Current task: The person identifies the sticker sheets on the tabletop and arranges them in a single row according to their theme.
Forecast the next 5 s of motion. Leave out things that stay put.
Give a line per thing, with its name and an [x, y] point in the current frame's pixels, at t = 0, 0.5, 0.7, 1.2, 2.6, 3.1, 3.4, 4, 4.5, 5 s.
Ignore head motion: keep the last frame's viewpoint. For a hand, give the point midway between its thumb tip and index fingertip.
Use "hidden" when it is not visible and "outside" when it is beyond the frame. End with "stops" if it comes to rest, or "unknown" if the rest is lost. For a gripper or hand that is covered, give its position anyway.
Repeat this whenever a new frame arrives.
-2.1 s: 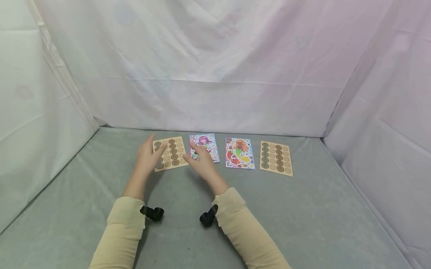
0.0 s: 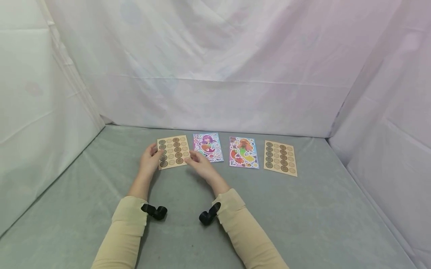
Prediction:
right hand: [187, 155] [188, 155] [188, 154] [189, 154] [194, 151] [194, 149] [194, 149] [193, 152] [192, 155] [191, 159]

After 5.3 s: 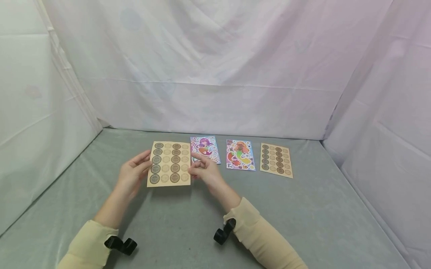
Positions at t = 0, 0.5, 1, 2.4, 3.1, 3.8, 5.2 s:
kraft sheet of round stickers: [170, 164] [169, 166] [168, 171] [164, 184] [162, 188] [159, 191] [155, 195]
left hand: [150, 156] [149, 160] [148, 164] [145, 172] [145, 175] [143, 178] [141, 183]
right hand: [188, 163] [187, 167] [187, 172] [183, 184] [180, 188] [176, 191] [173, 193]

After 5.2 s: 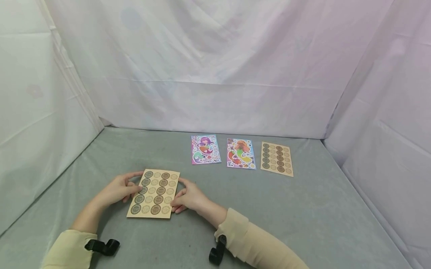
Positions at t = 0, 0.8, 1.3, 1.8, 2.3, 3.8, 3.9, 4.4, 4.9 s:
left hand: [142, 181] [142, 180] [140, 181] [141, 181] [141, 182] [142, 172] [143, 170] [152, 164] [163, 160]
right hand: [173, 192] [173, 191] [172, 190] [172, 190] [171, 189] [174, 189] [176, 188] [185, 180] [194, 173]

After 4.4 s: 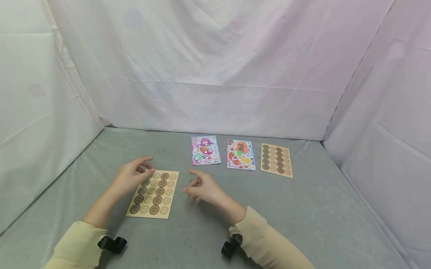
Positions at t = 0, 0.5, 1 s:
left hand: [152, 164] [163, 160] [176, 157]
right hand: [186, 181] [195, 173] [206, 166]

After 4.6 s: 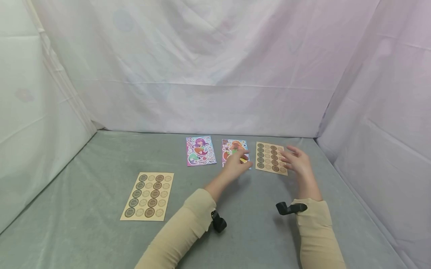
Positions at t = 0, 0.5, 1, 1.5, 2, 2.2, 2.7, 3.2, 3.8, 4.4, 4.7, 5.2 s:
left hand: [253, 158] [257, 158] [260, 158] [261, 159] [261, 160] [261, 161] [260, 160] [260, 160] [259, 160] [255, 161] [254, 161] [251, 161]
right hand: [287, 149] [292, 152] [292, 156] [290, 158] [290, 159] [290, 159] [290, 158] [290, 158] [289, 159] [287, 160] stops

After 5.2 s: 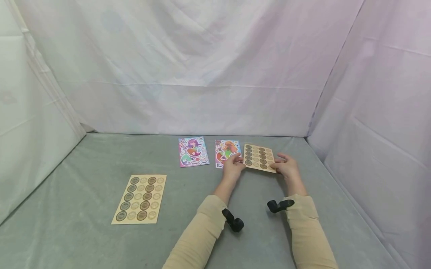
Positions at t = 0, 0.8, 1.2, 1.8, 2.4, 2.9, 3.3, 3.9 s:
kraft sheet of round stickers: [259, 158] [256, 157] [255, 155] [254, 149] [256, 144] [255, 142] [253, 141] [248, 141]
left hand: [244, 161] [243, 158] [242, 154] [240, 148] [239, 142] [238, 140] [236, 139] [230, 139]
right hand: [276, 160] [276, 156] [275, 154] [274, 149] [275, 143] [275, 142] [271, 142] [267, 142]

